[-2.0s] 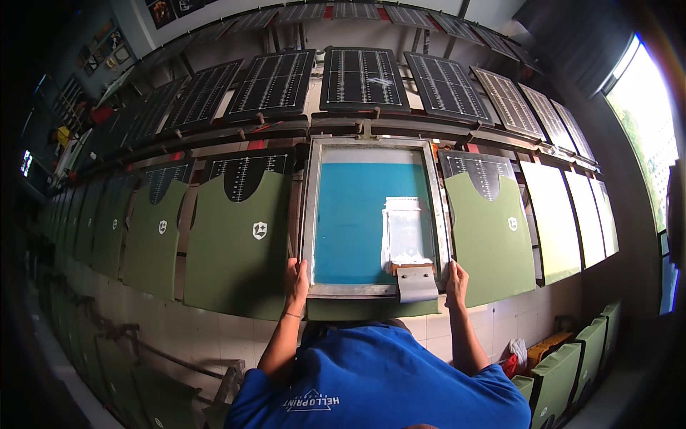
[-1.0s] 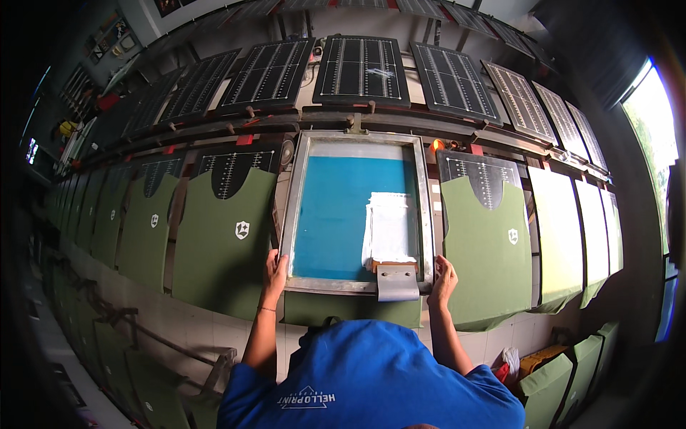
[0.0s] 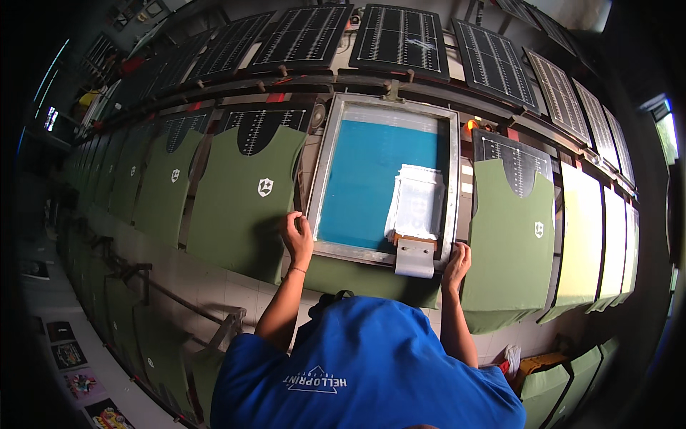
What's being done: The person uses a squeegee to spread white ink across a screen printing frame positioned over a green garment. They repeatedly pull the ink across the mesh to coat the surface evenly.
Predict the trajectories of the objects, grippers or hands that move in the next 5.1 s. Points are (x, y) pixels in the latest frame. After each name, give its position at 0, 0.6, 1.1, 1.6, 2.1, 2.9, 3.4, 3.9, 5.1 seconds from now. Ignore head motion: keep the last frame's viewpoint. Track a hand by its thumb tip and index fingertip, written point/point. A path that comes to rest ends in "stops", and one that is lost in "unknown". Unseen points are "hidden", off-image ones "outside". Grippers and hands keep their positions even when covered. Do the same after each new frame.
metal-handled squeegee: (415, 255) (415, 255) (416, 243) (418, 171) (419, 242) (418, 213) (420, 186) (411, 249) (548, 272)
left hand: (302, 218)/(300, 214) (388, 278)/(389, 288) (408, 267)/(412, 275) (401, 263)/(407, 273) (406, 263)/(410, 277) (410, 220)/(419, 209) (413, 196)/(420, 185) (399, 262)/(409, 251) (307, 208)/(309, 217)
right hand: (463, 245)/(455, 245) (443, 246)/(450, 242) (429, 253)/(426, 241) (431, 179)/(429, 168) (426, 252)/(424, 240) (430, 221)/(425, 213) (431, 197)/(425, 187) (420, 266)/(415, 248) (467, 243)/(458, 244)

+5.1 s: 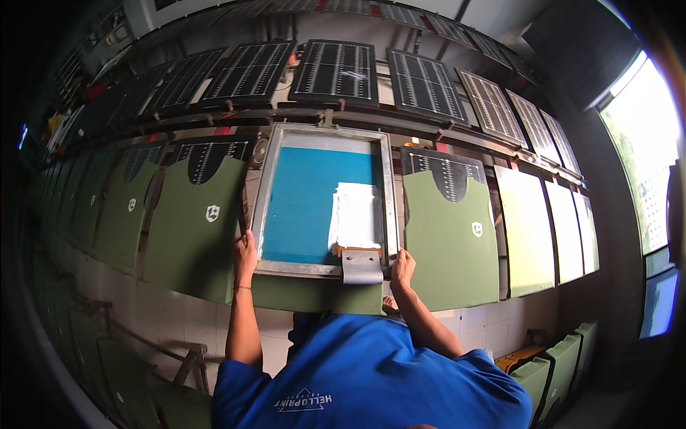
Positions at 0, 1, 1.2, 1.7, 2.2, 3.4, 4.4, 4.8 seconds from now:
aluminum printing frame with blue mesh: (326, 198) (458, 215) (456, 213) (455, 211) (449, 214) (448, 213) (452, 212) (456, 213)
metal-handled squeegee: (361, 265) (361, 265) (361, 265) (361, 265) (361, 265) (361, 265) (462, 204) (466, 256)
left hand: (250, 230)/(252, 240) (390, 246)/(387, 250) (390, 244)/(387, 248) (388, 248)/(385, 253) (379, 251)/(369, 250) (459, 290)/(459, 294) (463, 275)/(466, 283) (467, 279)/(466, 288)
right hand: (404, 251)/(396, 253) (503, 254)/(496, 259) (502, 251)/(495, 257) (502, 252)/(495, 250) (507, 255)/(498, 250) (497, 249)/(492, 246) (482, 213)/(480, 206) (484, 258)/(481, 252)

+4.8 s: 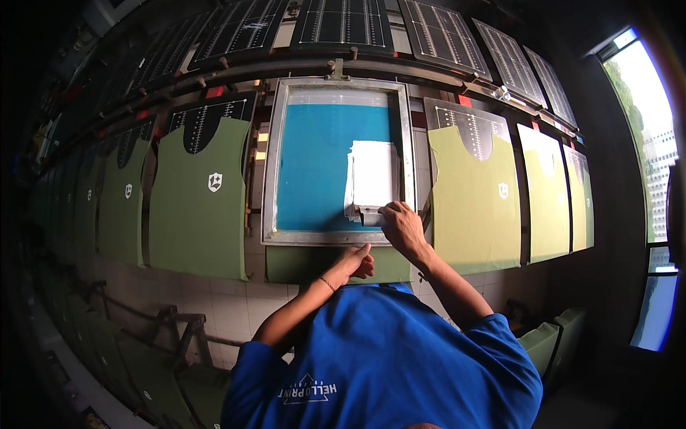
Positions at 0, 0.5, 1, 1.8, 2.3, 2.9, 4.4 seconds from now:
aluminum printing frame with blue mesh: (340, 160) (340, 160) (340, 160) (340, 160) (340, 160) (339, 158) (482, 169)
metal-handled squeegee: (376, 216) (377, 174) (376, 234) (378, 203) (376, 235) (510, 228) (510, 228)
left hand: (368, 247)/(368, 258) (369, 183)/(374, 178) (366, 244)/(373, 232) (367, 212)/(377, 199) (327, 227)/(319, 212) (258, 197)/(261, 202) (418, 207)/(408, 208)
right hand: (387, 222)/(383, 213) (386, 182)/(383, 176) (387, 242)/(380, 229) (388, 208)/(383, 199) (385, 249)/(385, 227) (415, 212)/(408, 220) (529, 216)/(522, 213)

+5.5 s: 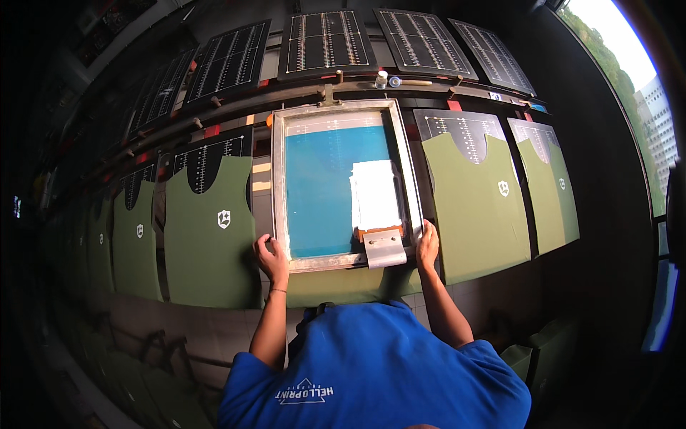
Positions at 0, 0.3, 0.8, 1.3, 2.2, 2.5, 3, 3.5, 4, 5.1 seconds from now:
metal-handled squeegee: (383, 247) (384, 248) (378, 204) (373, 162) (382, 213) (379, 187) (383, 222) (383, 220) (387, 244) (511, 221)
left hand: (273, 240)/(271, 238) (362, 271)/(366, 275) (382, 257)/(389, 266) (380, 261)/(387, 270) (374, 223)/(380, 212) (373, 197)/(379, 187) (376, 232)/(381, 221) (378, 228)/(383, 216) (329, 241)/(315, 229) (269, 229)/(273, 239)
right hand: (428, 225)/(425, 221) (392, 265)/(396, 240) (393, 208)/(392, 202) (386, 166)/(384, 160) (392, 216)/(387, 209) (391, 192)/(386, 186) (393, 226)/(386, 219) (395, 224)/(390, 215) (403, 259)/(396, 239) (431, 216)/(423, 210)

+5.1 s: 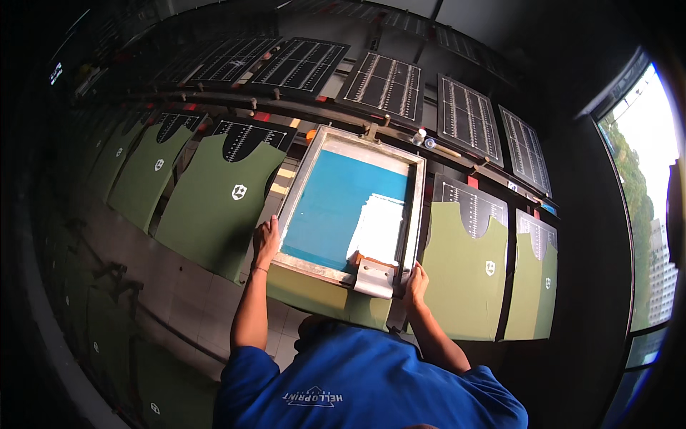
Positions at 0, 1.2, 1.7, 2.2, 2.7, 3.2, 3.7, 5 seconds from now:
aluminum printing frame with blue mesh: (352, 207) (467, 243) (463, 241) (460, 241) (471, 246) (467, 246) (464, 244) (475, 248)
metal-handled squeegee: (374, 276) (374, 276) (374, 276) (374, 276) (374, 276) (475, 295) (485, 242) (482, 280)
left hand: (274, 218)/(273, 229) (407, 261)/(392, 261) (404, 266)/(399, 265) (397, 267)/(393, 266) (425, 268)/(421, 264) (466, 312)/(469, 319) (463, 306)/(465, 315) (484, 284)/(491, 277)
right hand: (416, 267)/(410, 260) (500, 284)/(495, 283) (494, 284)/(490, 283) (491, 284)/(487, 284) (500, 280)/(497, 280) (483, 309)/(484, 295) (495, 252)/(495, 246) (492, 285)/(490, 277)

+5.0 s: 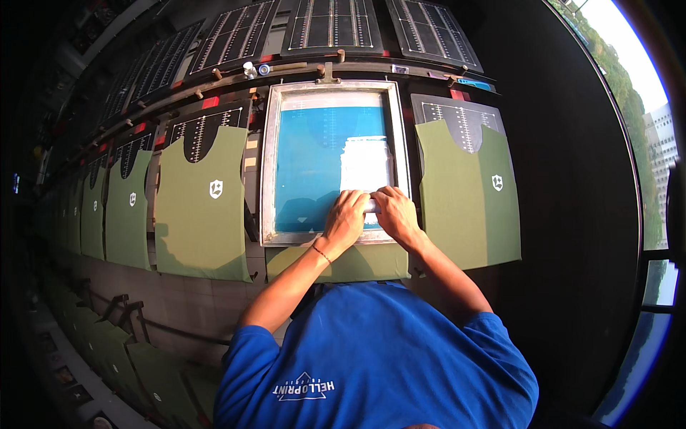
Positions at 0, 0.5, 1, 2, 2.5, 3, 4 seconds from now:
aluminum printing frame with blue mesh: (334, 161) (334, 161) (334, 161) (336, 163) (464, 170) (479, 165) (474, 163)
metal-handled squeegee: (370, 202) (370, 170) (371, 222) (484, 228) stops
left hand: (360, 209)/(367, 196) (361, 179)/(369, 167) (363, 235)/(369, 223) (259, 205)/(266, 208) (388, 217)/(388, 214) (418, 203)/(416, 200) (395, 209)/(397, 208)
right hand: (382, 207)/(374, 196) (380, 171)/(376, 169) (382, 231)/(377, 218) (417, 208)/(415, 205) (510, 214)/(504, 221) (522, 206)/(516, 204) (521, 209)/(513, 204)

